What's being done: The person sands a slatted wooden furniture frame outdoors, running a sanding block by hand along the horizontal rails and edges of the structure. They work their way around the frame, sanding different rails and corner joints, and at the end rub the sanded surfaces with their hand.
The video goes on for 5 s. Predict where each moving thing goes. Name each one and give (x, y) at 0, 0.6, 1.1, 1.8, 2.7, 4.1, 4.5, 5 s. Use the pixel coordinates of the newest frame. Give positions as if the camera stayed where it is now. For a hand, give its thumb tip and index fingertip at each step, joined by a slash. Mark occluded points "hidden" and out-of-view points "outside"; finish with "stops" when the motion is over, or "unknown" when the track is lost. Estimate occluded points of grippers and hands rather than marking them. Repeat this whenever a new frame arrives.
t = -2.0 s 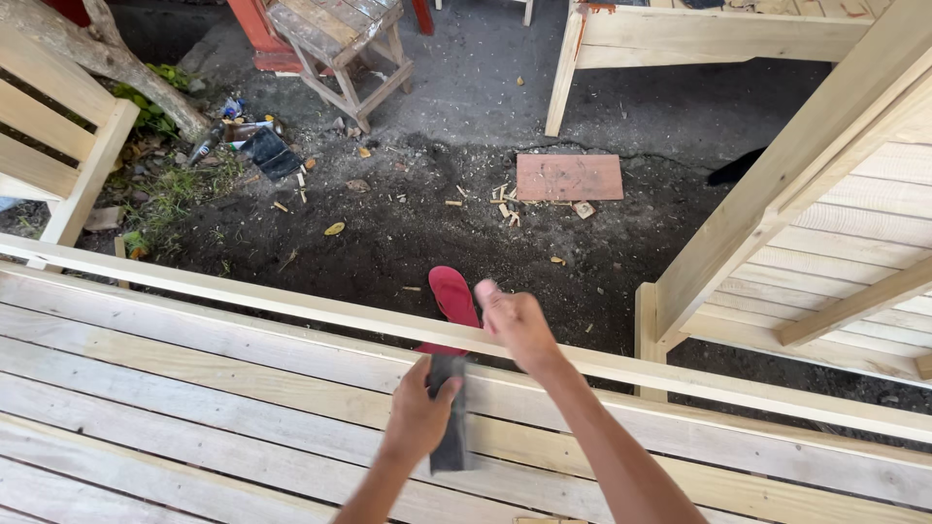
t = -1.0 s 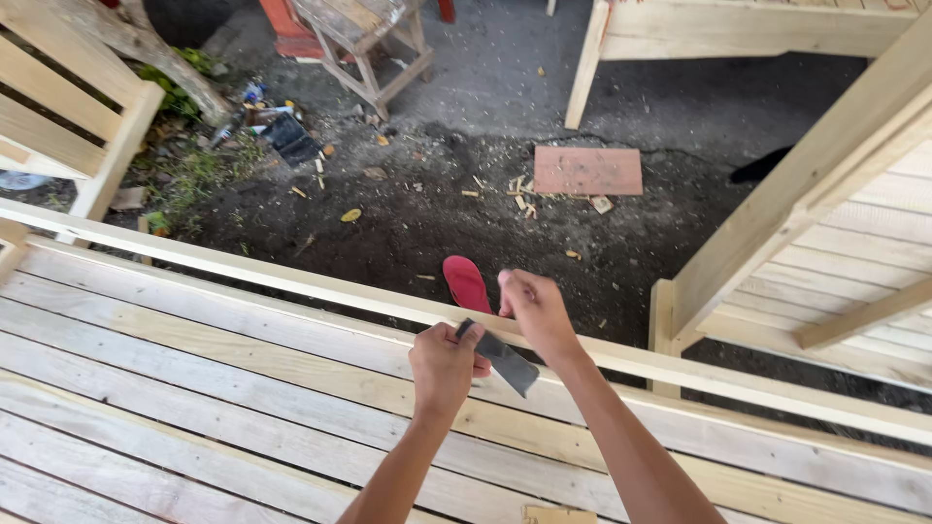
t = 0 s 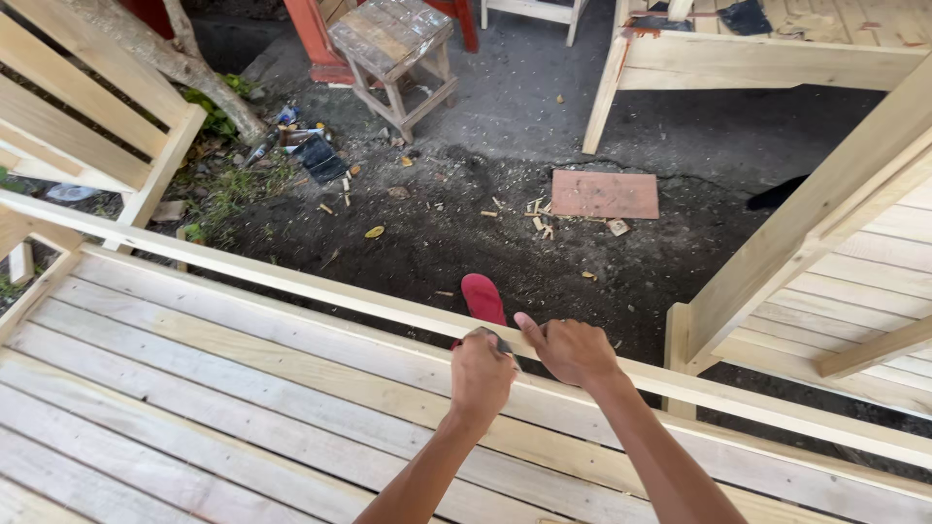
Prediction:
black sandpaper sheet with tan backing: (499, 346) (512, 370) (498, 337) (487, 350) (493, 352) (489, 351) (472, 337) (474, 351)
left hand: (504, 346)/(506, 360) (507, 354)/(509, 359) (509, 343)/(507, 346) (493, 355)/(500, 353) (499, 356)/(499, 355) (492, 350)/(493, 354) (484, 350)/(486, 349) (494, 357)/(495, 354)

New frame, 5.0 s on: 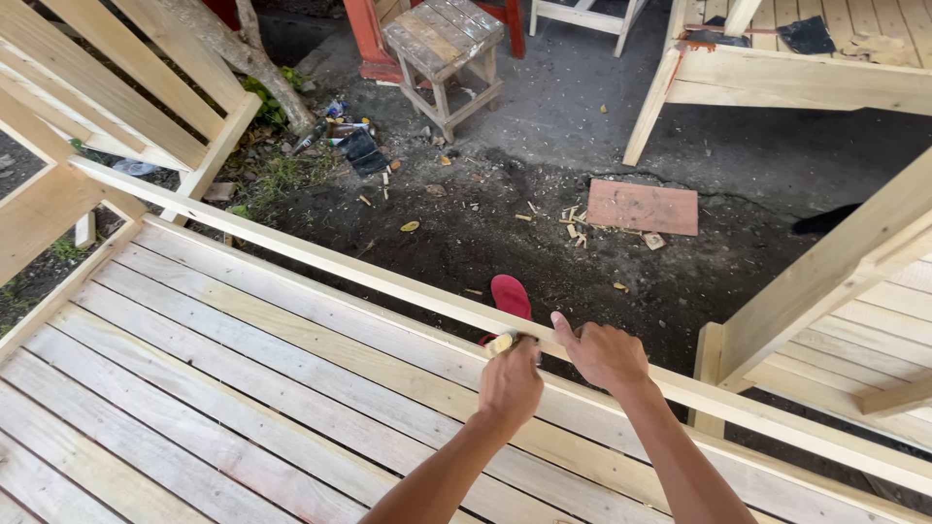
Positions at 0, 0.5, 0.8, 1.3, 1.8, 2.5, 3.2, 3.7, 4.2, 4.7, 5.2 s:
left hand: (529, 351)/(530, 349) (516, 341)/(516, 341) (521, 346)/(524, 347) (524, 346)/(526, 340) (533, 349)/(535, 350) (534, 351)/(537, 350) (530, 351)/(533, 350) (506, 337)/(509, 339) (517, 340)/(520, 339) (527, 346)/(529, 342) (505, 339)/(510, 338)

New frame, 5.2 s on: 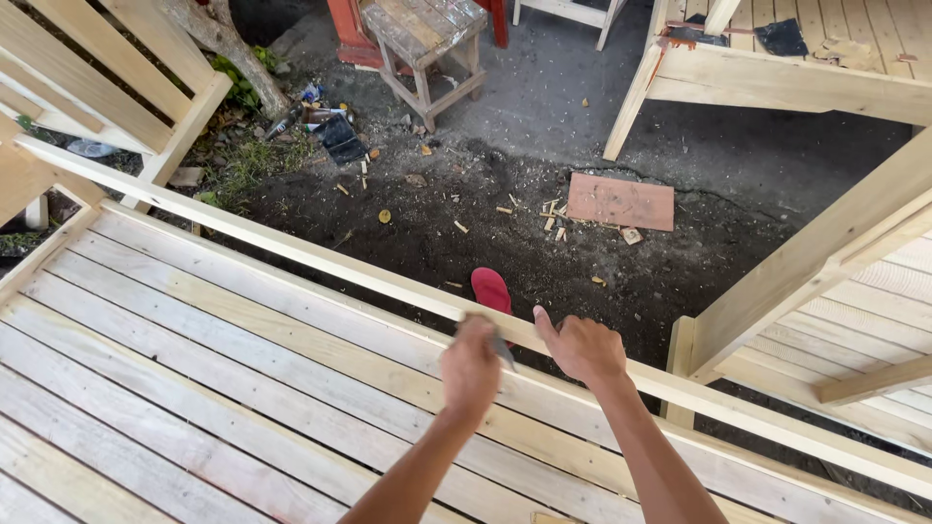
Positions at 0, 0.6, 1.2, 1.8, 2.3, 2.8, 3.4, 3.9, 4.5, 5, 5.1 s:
black sandpaper sheet with tan backing: (494, 341) (488, 336) (463, 350) (372, 411) outside (216, 419) (434, 288) (387, 287) (397, 283) (385, 289) (375, 262)
left hand: (487, 335)/(492, 335) (487, 328)/(488, 330) (466, 355)/(463, 354) (352, 414)/(356, 408) (222, 497)/(225, 501) (201, 397)/(199, 398) (437, 289)/(436, 303) (388, 290)/(400, 292) (394, 282)/(404, 288) (373, 284)/(383, 282) (374, 267)/(381, 257)
right hand: (539, 312)/(568, 347) (538, 313)/(565, 350) (483, 323)/(512, 321) (577, 360)/(588, 358) (532, 353)/(587, 371) (546, 356)/(591, 367) (534, 351)/(560, 360) (531, 348)/(561, 351) (427, 311)/(428, 283) (424, 309)/(440, 298) (425, 307)/(437, 293)

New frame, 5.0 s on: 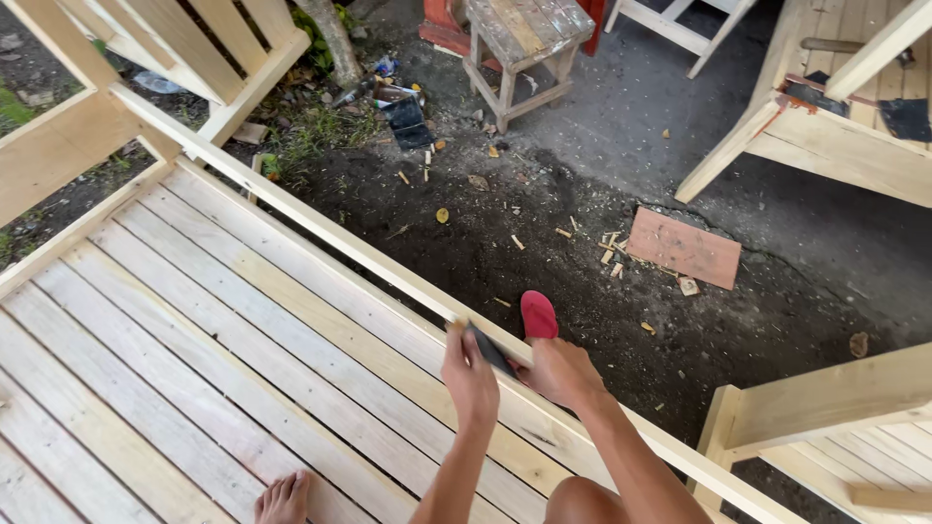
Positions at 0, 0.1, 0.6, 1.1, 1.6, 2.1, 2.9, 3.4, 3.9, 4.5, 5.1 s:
black sandpaper sheet with tan backing: (485, 346) (486, 323) (461, 332) (445, 367) (464, 373) (450, 418) (475, 335) (470, 331) (467, 338) (409, 292) (396, 293)
left hand: (475, 340)/(482, 336) (487, 330)/(491, 317) (467, 330)/(471, 334) (463, 326)/(482, 357) (462, 368)/(432, 366) (439, 399)/(444, 404) (481, 327)/(484, 341) (476, 331)/(484, 330) (473, 337)/(484, 341) (426, 308)/(434, 312) (403, 297)/(406, 293)
right hand: (521, 375)/(535, 363) (522, 373)/(532, 357) (521, 374)/(536, 361) (521, 374)/(532, 361) (520, 369)/(533, 358) (522, 366)/(535, 353) (521, 369)/(533, 340) (525, 369)/(534, 354) (520, 371)/(536, 363) (489, 352)/(487, 297) (460, 331)/(455, 272)

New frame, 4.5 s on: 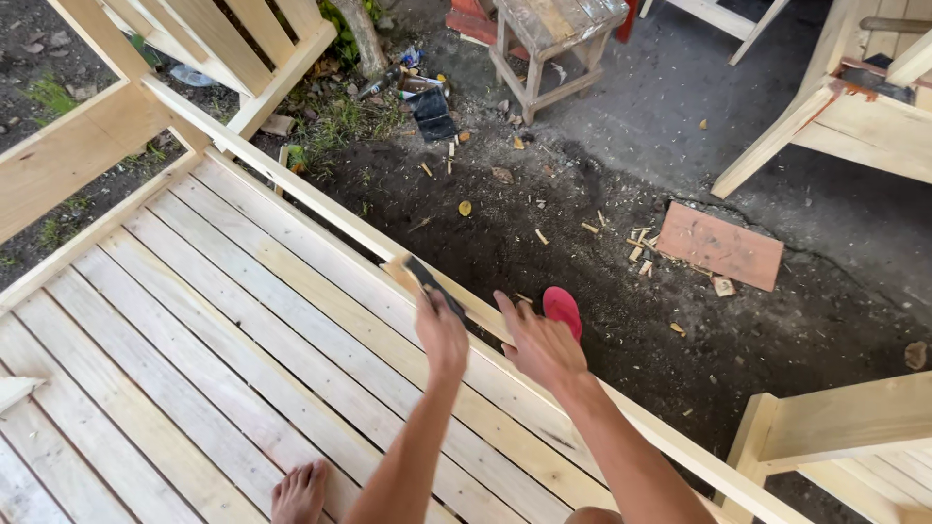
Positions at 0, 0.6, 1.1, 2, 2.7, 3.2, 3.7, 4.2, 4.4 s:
black sandpaper sheet with tan backing: (425, 285) (412, 286) (387, 335) (357, 254) (423, 248) (388, 222) (322, 227) (326, 240) (370, 260)
left hand: (442, 302)/(451, 307) (419, 290)/(423, 286) (365, 356)/(372, 349) (371, 259)/(376, 261) (403, 285)/(413, 265) (365, 267)/(380, 228) (333, 238)/(337, 226) (321, 253)/(329, 243) (363, 272)/(375, 261)
right hand: (506, 350)/(505, 292) (476, 326)/(473, 266) (428, 291)/(457, 290) (417, 287)/(443, 275) (420, 295)/(437, 280) (418, 289)/(444, 285) (410, 282)/(439, 282) (419, 288)/(446, 298) (418, 289)/(442, 298)

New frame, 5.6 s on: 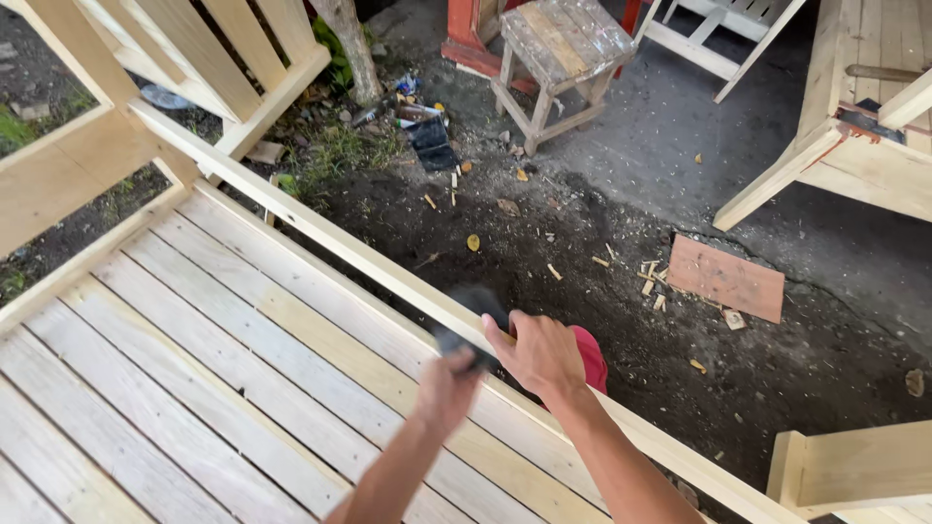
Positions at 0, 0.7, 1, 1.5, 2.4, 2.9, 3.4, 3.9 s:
black sandpaper sheet with tan backing: (470, 326) (440, 306) (442, 309) (476, 334) (452, 316) (486, 348) (446, 309) (439, 318)
left hand: (456, 341)/(460, 324) (416, 322)/(442, 317) (431, 324)/(444, 317) (446, 328)/(459, 322) (446, 339)/(453, 335) (469, 349)/(474, 336) (448, 332)/(450, 323) (434, 332)/(435, 327)

